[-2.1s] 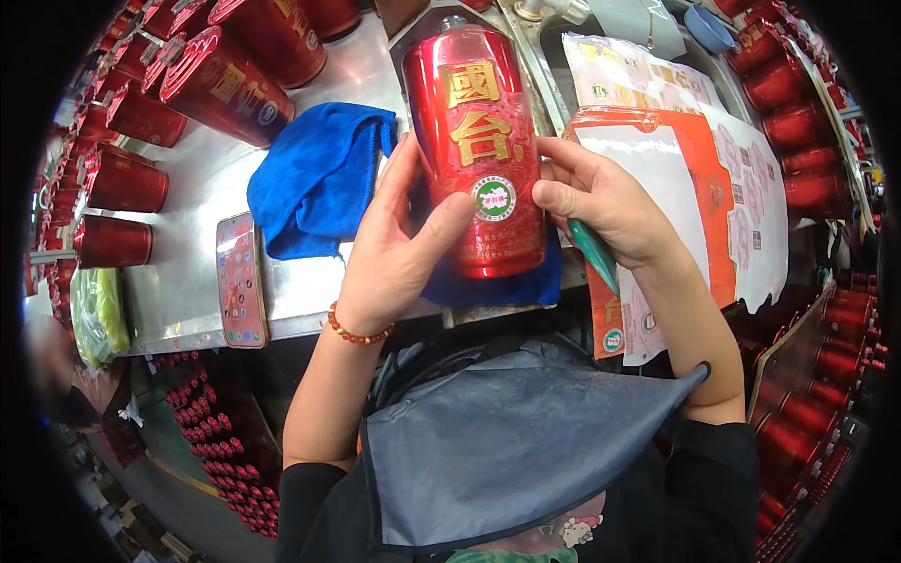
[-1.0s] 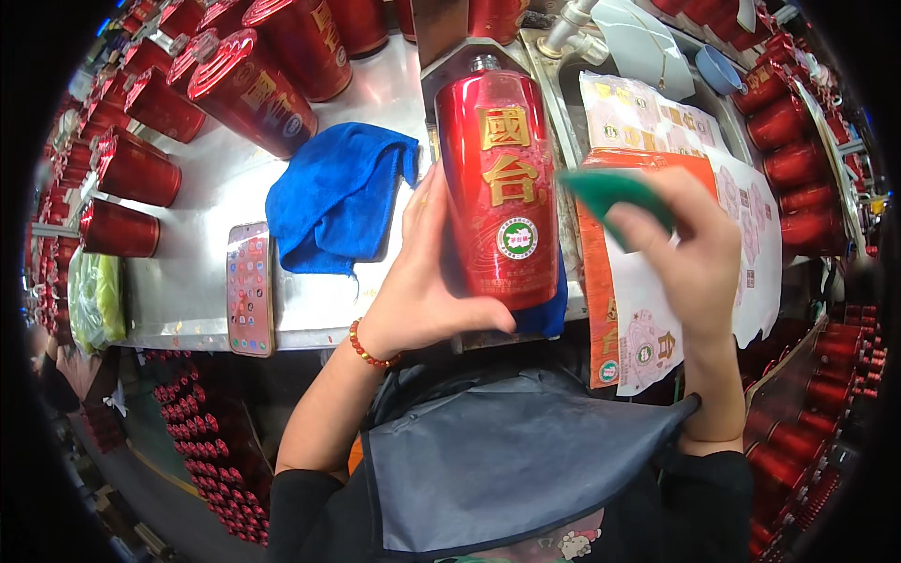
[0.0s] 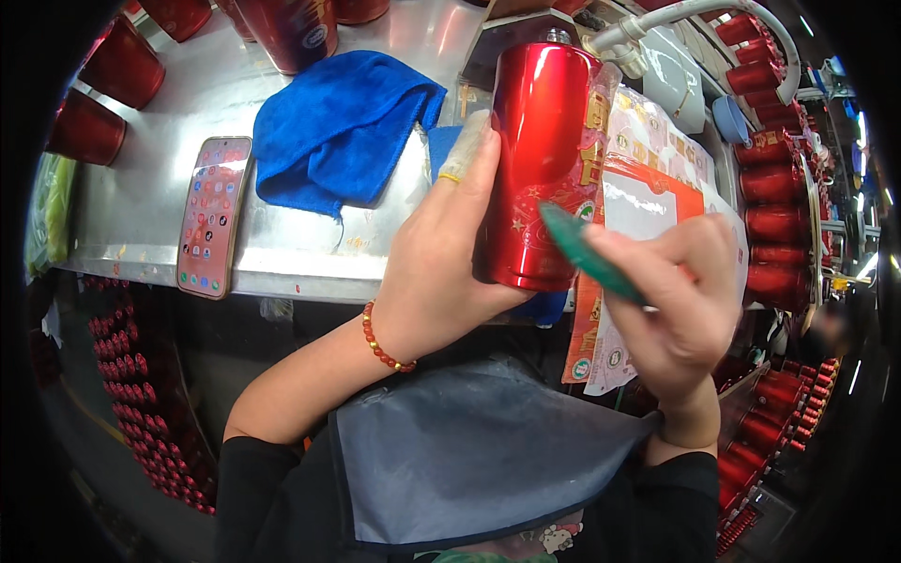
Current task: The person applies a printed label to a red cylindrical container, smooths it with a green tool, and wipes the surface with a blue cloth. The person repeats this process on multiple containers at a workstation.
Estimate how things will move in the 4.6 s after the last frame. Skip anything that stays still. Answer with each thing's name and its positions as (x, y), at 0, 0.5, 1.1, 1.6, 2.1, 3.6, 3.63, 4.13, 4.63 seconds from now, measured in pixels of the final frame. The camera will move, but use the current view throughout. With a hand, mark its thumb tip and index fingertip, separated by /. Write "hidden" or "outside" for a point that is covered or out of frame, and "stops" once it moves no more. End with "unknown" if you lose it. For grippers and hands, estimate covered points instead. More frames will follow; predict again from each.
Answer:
red bottle with gold lettering: (543, 163) (550, 149) (526, 172) (520, 175) (534, 160) (527, 159) (524, 159) (533, 164) (538, 167)
green scraper: (588, 253) (536, 285) (616, 109) (649, 57) (638, 94) (653, 136) (648, 130) (608, 199) (615, 137)
left hand: (532, 265)/(492, 117) (520, 265)/(493, 137) (512, 290)/(488, 143) (506, 294)/(486, 149) (513, 123)/(475, 48) (523, 305)/(505, 105) (521, 305)/(494, 98) (529, 293)/(487, 95) (536, 289)/(488, 116)
right hand: (589, 308)/(564, 266) (563, 317)/(532, 296) (630, 113)/(627, 79) (631, 80)/(627, 55) (645, 95)/(643, 65) (631, 153)/(636, 125) (646, 140)/(654, 112) (610, 220)/(615, 174) (613, 156)/(605, 115)

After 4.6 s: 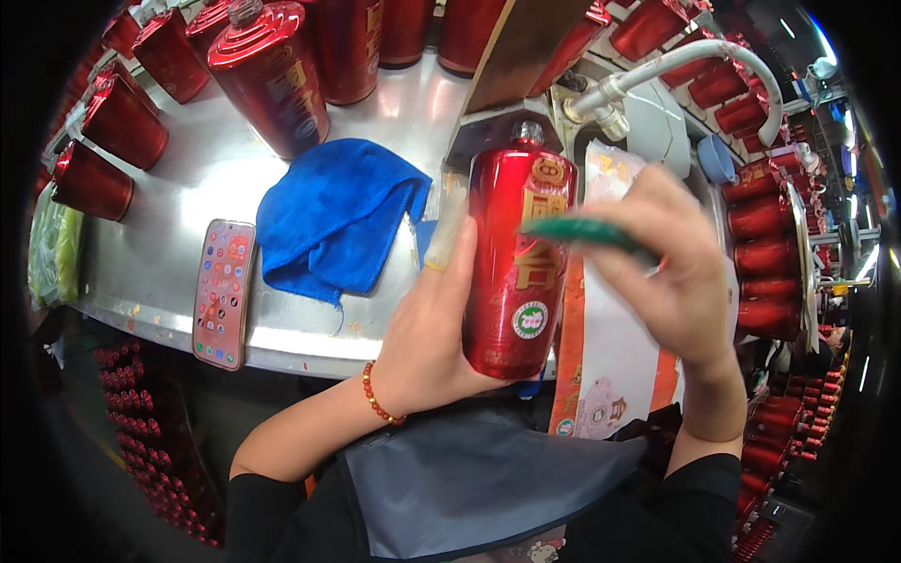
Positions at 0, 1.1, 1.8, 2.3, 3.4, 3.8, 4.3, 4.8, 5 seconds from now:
green scraper: (586, 235) (591, 211) (584, 208) (565, 229) (592, 240) (603, 219) (653, 215) (659, 269) (642, 241)
left hand: (520, 364)/(470, 214) (528, 363)/(475, 217) (525, 364)/(472, 221) (526, 361)/(472, 216) (523, 378)/(464, 212) (526, 371)/(467, 214) (535, 392)/(564, 219) (505, 330)/(537, 212) (532, 301)/(567, 173)
right hand: (584, 252)/(576, 215) (602, 223)/(593, 178) (581, 229)/(573, 194) (566, 249)/(553, 213) (595, 269)/(589, 225) (602, 224)/(602, 193) (655, 219)/(652, 199) (660, 270)/(657, 253) (645, 241)/(640, 218)

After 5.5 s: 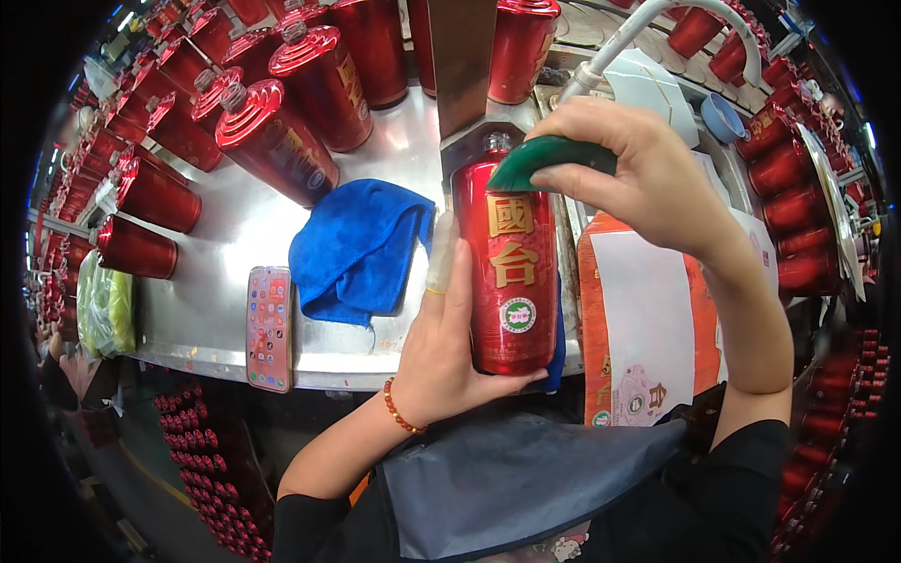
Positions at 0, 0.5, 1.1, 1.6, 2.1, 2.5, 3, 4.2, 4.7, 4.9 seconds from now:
green scraper: (546, 162) (533, 221) (529, 251) (502, 419) (550, 318) (554, 316) (551, 324) (518, 414) (582, 326) (529, 409)
left hand: (535, 371)/(459, 233) (536, 351)/(467, 229) (539, 345)/(474, 232) (544, 345)/(459, 225) (543, 346)/(461, 218) (544, 342)/(455, 219) (544, 338)/(468, 219) (527, 347)/(457, 233) (519, 350)/(471, 250) (504, 342)/(456, 245)
right hand: (547, 177)/(537, 147) (571, 232)/(536, 204) (568, 248)/(532, 226) (545, 417)/(508, 413) (590, 324)/(562, 305) (593, 320)/(564, 298) (595, 329)/(559, 312) (562, 410)/(523, 399) (575, 341)/(578, 312) (542, 424)/(534, 399)

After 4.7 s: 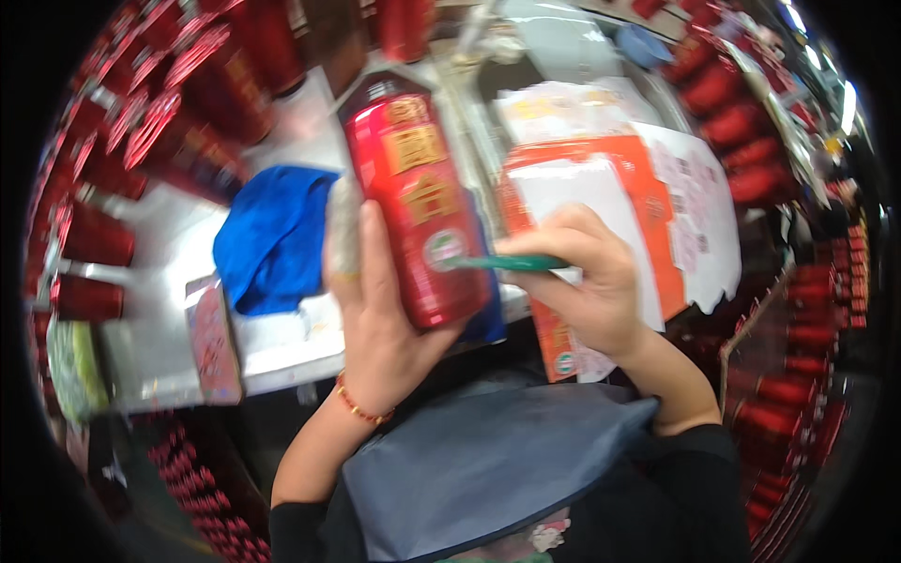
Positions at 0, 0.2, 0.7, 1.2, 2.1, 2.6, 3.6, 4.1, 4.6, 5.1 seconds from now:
red bottle with gold lettering: (414, 205) (400, 209) (391, 214) (397, 214) (416, 210) (413, 209) (408, 211) (412, 207) (421, 206) (420, 206)
green scraper: (512, 262) (477, 365) (712, 207) (708, 197) (663, 205) (608, 333) (610, 335) (616, 329) (623, 346) (526, 222)
translucent decal with gold square seal: hidden hidden (690, 178) (688, 173) (575, 144) (482, 306) (494, 311) (498, 305) (477, 315) (427, 227)
left hand: (458, 305)/(372, 204) (440, 301)/(358, 204) (426, 306)/(343, 216) (431, 306)/(354, 212) (474, 313)/(360, 199) (458, 324)/(353, 197) (453, 323)/(354, 199) (453, 323)/(355, 198) (453, 312)/(362, 196) (478, 343)/(355, 191)
right hand: (510, 282)/(502, 247) (496, 378)/(478, 352) (706, 176)/(717, 189) (696, 174)/(710, 166) (622, 155)/(610, 138) (534, 315)/(517, 289) (543, 303)/(533, 284) (550, 297)/(538, 276) (548, 328)/(533, 304) (447, 182)/(425, 149)

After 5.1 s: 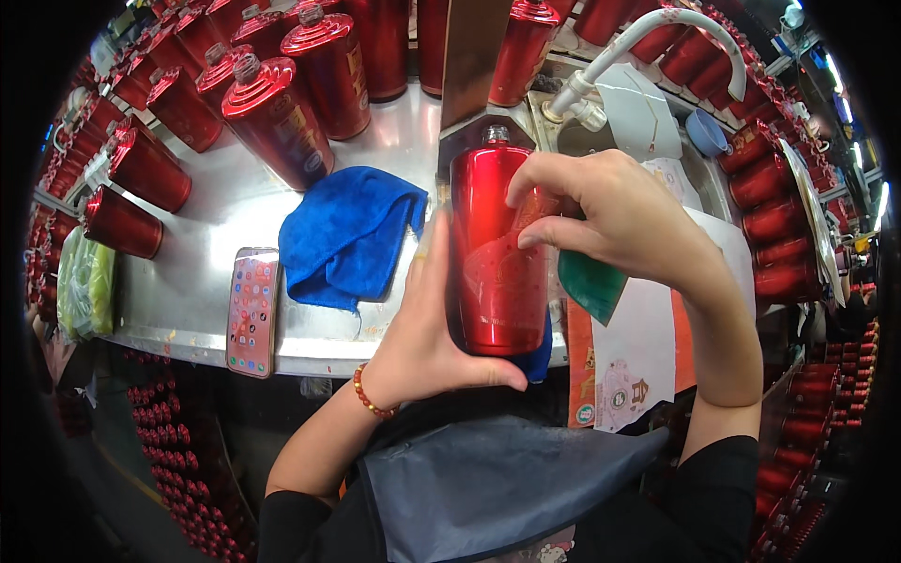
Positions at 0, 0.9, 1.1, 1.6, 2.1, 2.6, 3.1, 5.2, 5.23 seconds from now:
green scraper: (591, 283) (577, 319) (569, 314) (569, 324) (575, 321) (578, 335) (584, 329) (517, 253) (523, 220)
left hand: (519, 378)/(443, 216) (506, 222)/(478, 178) (518, 212)/(490, 180) (514, 208)/(493, 181) (479, 223)/(474, 193) (482, 277)/(462, 215) (464, 258)/(467, 213) (512, 325)/(454, 214) (512, 324)/(455, 213)
right hand: (533, 233)/(521, 199) (534, 260)/(515, 217) (530, 250)/(508, 220) (530, 266)/(512, 222) (535, 260)/(524, 217) (534, 289)/(526, 221) (546, 276)/(529, 230) (524, 268)/(506, 223) (531, 233)/(517, 189)

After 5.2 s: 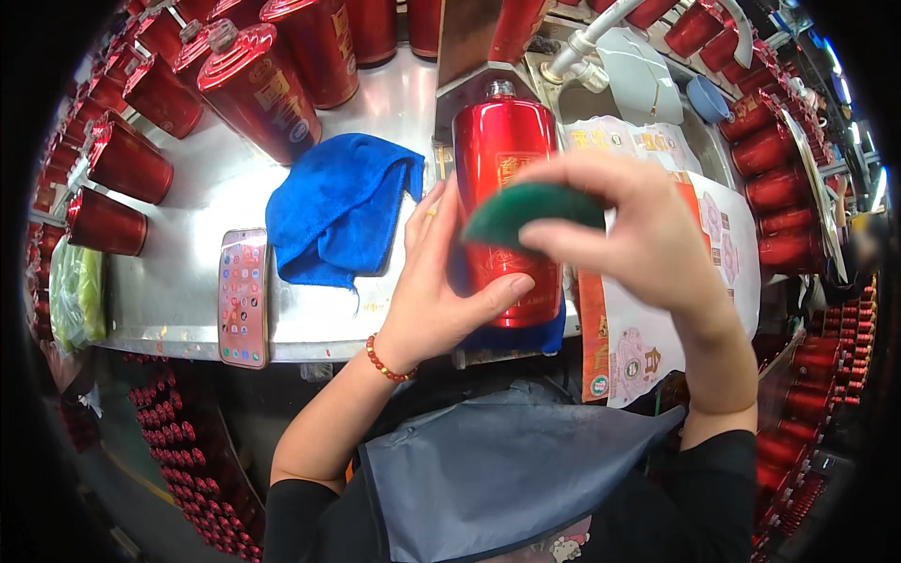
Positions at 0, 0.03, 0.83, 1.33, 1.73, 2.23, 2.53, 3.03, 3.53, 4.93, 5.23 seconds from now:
red bottle with gold lettering: (508, 208) (509, 209) (500, 208) (511, 209) (514, 207) (510, 206) (511, 202) (512, 204) (511, 202) (493, 196) (493, 196)
green scraper: (532, 214) (538, 178) (598, 212) (580, 270) (523, 358) (622, 173) (630, 143) (618, 82) (623, 177) (651, 428) (643, 410)
translucent decal with gold square seal: (512, 245) (514, 238) (501, 224) (537, 228) (540, 225) (522, 218) (528, 217) (536, 222) (513, 219) (488, 206) (488, 206)
white decal backing sheet: (641, 317) (641, 317) (641, 317) (641, 317) (641, 317) (641, 317) (641, 317) (641, 317) (641, 317) (609, 277) (631, 290)
left hand: (524, 294)/(457, 176) (524, 293)/(457, 175) (508, 320)/(450, 183) (521, 301)/(459, 163) (527, 300)/(463, 165) (515, 313)/(449, 169) (518, 311)/(453, 167) (523, 303)/(457, 168) (511, 317)/(462, 174) (552, 398)/(597, 374) (563, 383)/(607, 360)
right hand: (540, 231)/(518, 182) (547, 192)/(530, 145) (598, 218)/(591, 186) (586, 326)/(556, 296) (569, 325)/(531, 310) (606, 207)/(604, 182) (609, 187)/(600, 167) (607, 133)/(595, 104) (609, 191)/(608, 167) (657, 375)/(644, 380) (662, 355)/(656, 363)

